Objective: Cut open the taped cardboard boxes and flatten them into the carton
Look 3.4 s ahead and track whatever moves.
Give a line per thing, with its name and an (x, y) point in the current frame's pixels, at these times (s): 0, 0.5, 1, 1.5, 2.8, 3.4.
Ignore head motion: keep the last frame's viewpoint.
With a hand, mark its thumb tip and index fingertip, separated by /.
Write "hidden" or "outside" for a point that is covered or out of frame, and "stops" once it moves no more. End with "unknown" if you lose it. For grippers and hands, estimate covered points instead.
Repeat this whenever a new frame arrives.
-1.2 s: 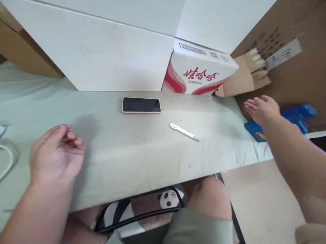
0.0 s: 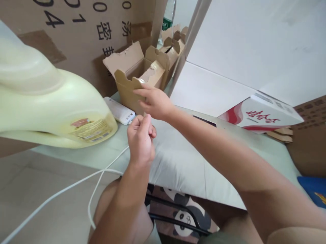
brown cardboard box with taped seam: (137, 81) (178, 142) (173, 138) (175, 147) (186, 115) (185, 130)
left hand: (154, 114)/(144, 131) (169, 119)/(166, 114) (188, 126)/(184, 131) (186, 131)/(189, 124) (183, 129)/(181, 135) (200, 154)/(183, 168)
right hand: (141, 102)/(132, 95) (250, 179)/(242, 185) (234, 164)/(248, 153) (237, 169)/(227, 158) (237, 174)/(239, 148) (234, 169)/(233, 152)

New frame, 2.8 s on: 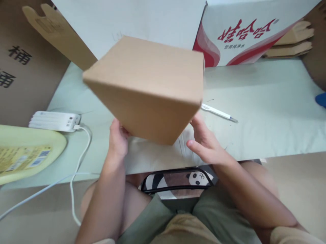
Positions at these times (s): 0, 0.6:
brown cardboard box with taped seam: (150, 88) (155, 106)
left hand: (116, 115)/(131, 119) (146, 136)/(146, 154)
right hand: (187, 145)/(184, 109) (187, 138)/(180, 117)

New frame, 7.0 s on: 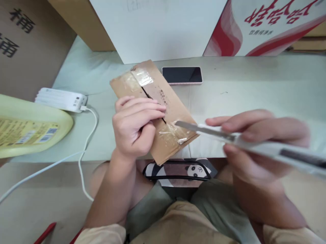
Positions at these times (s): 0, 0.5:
white utility knife: (255, 144) (222, 153)
right hand: (214, 143)/(219, 136) (200, 153)/(193, 151)

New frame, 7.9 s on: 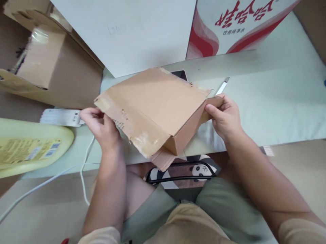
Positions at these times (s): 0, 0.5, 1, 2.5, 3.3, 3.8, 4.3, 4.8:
brown cardboard box with taped seam: (155, 114) (150, 117) (155, 119) (170, 91) (257, 32) (299, 3) stops
brown cardboard box with taped seam: (56, 64) (56, 64) (56, 64) (56, 64) (56, 64) (56, 64) (56, 64) (74, 67)
left hand: (109, 105)/(100, 115) (163, 163)/(164, 155) unknown
right hand: (204, 106)/(212, 104) (199, 105)/(210, 106) (199, 107)/(206, 99) (221, 118)/(214, 116) unknown

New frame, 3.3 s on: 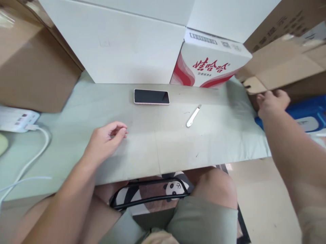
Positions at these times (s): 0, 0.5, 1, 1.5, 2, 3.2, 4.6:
brown cardboard box with taped seam: (217, 85) (240, 75) stops
brown cardboard box with taped seam: (36, 64) (36, 64) (36, 64) (49, 66) (140, 150) (137, 138) (115, 97)
left hand: (126, 130)/(126, 132) (115, 134)/(116, 134) (16, 137)/(10, 142) outside (44, 124)/(39, 107) (52, 135)/(61, 127) (55, 113)/(86, 115)

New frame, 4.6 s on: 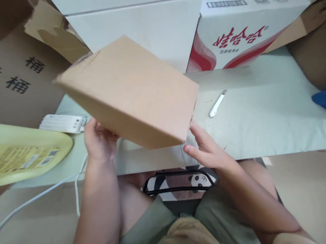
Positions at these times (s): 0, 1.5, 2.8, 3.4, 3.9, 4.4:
brown cardboard box with taped seam: (135, 95) (143, 127) (150, 126) (143, 135) (155, 132) (158, 129)
white utility knife: (218, 104) (218, 104) (204, 106) (211, 117) (215, 173) (209, 171)
left hand: (94, 114)/(116, 113) (126, 124)/(129, 111) (145, 137)/(156, 135) (150, 142)/(163, 143) (156, 141)/(162, 143) (154, 142)/(162, 143)
right hand: (182, 151)/(172, 120) (175, 149)/(162, 143) (203, 122)/(205, 118) (218, 147)/(210, 131) (211, 178)/(206, 180) (200, 171)/(197, 177)

